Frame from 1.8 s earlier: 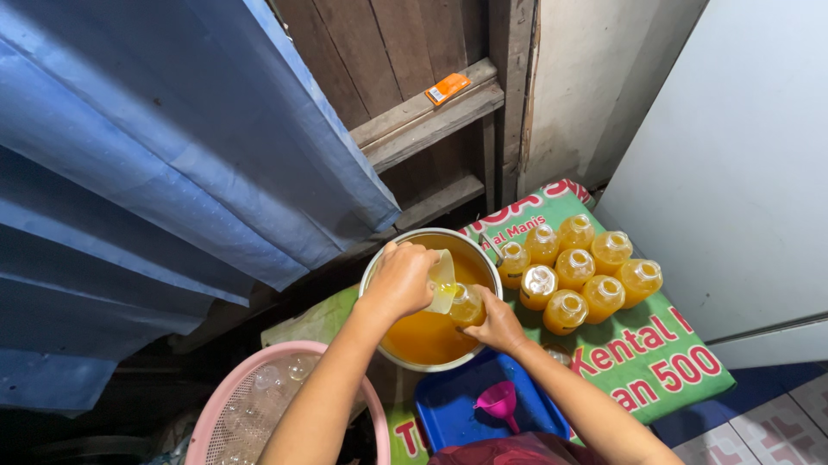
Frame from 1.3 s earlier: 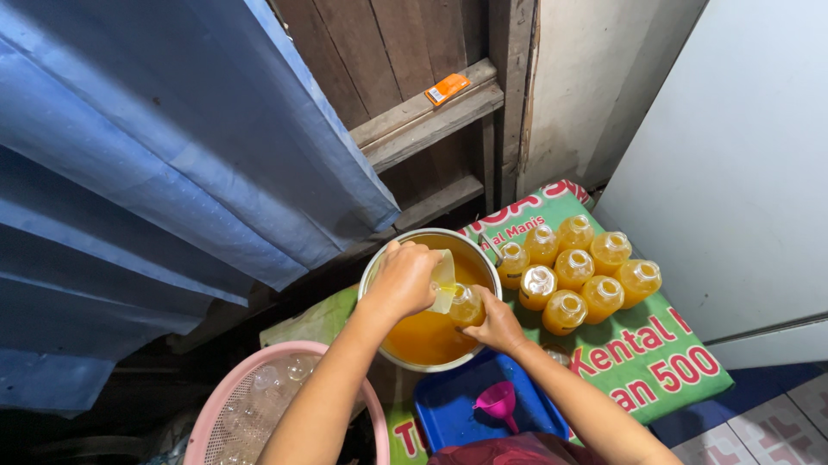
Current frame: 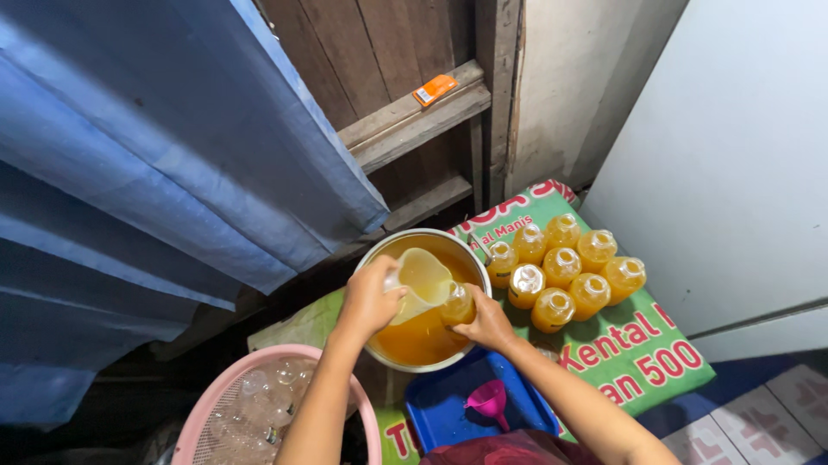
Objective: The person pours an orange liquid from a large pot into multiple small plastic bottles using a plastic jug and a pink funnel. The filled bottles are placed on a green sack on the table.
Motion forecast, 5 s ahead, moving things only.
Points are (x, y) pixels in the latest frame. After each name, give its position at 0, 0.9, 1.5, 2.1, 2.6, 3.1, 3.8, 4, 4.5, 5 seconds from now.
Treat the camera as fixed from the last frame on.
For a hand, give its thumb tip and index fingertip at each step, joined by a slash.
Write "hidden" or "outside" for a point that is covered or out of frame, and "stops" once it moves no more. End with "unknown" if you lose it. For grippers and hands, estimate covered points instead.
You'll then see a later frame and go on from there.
translucent plastic jug: (420, 283) (406, 305) (411, 316) (416, 315) (425, 317) (397, 315) (421, 307) (427, 304) (421, 309) (409, 304)
clear plastic bottle: (457, 306) (510, 344) (577, 339) (554, 343) (560, 340) stops
clear plastic bottle: hidden (320, 406) (320, 406) (320, 406) (320, 406) (320, 406) (330, 397) (344, 406) (346, 404) (412, 384)
left hand: (405, 290)/(396, 266) (405, 336)/(384, 328) (412, 347)/(391, 339) (421, 349)/(397, 342) (432, 350)/(408, 347) (409, 365)/(391, 355) (313, 391)/(329, 385) (324, 396)/(334, 394) (350, 413)/(337, 382) (411, 385)/(420, 347)
right hand: (451, 325)/(460, 284) (497, 360)/(520, 320) (561, 345)/(598, 327) (535, 351)/(567, 334) (458, 360)/(449, 359) (422, 352)/(417, 354) (435, 335)/(429, 338) (437, 332)/(431, 335) (427, 340)/(423, 345) (420, 339)/(417, 348)

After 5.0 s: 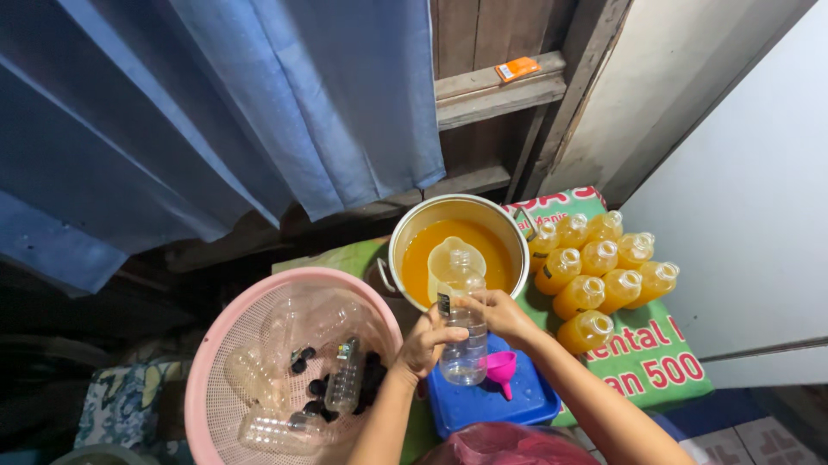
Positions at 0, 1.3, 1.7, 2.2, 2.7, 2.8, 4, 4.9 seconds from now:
translucent plastic jug: (454, 266) (439, 269) (431, 270) (458, 285) (431, 249) (431, 247) (454, 251) (456, 252)
clear plastic bottle: (462, 329) (492, 285) (511, 282) (513, 272) (496, 273) stops
left hand: (458, 332)/(467, 303) (433, 277)/(423, 260) (441, 300)/(445, 287) (445, 282)/(441, 291) (410, 246)/(403, 259) (411, 242)/(402, 254) (445, 238)/(428, 244) (447, 236)/(428, 244)
right hand: (459, 300)/(452, 310) (494, 278)/(499, 265) (516, 279)/(521, 266) (516, 278)/(527, 257) (484, 288)/(509, 252) (482, 289)/(504, 253) (481, 297)/(495, 257) (479, 299)/(495, 257)

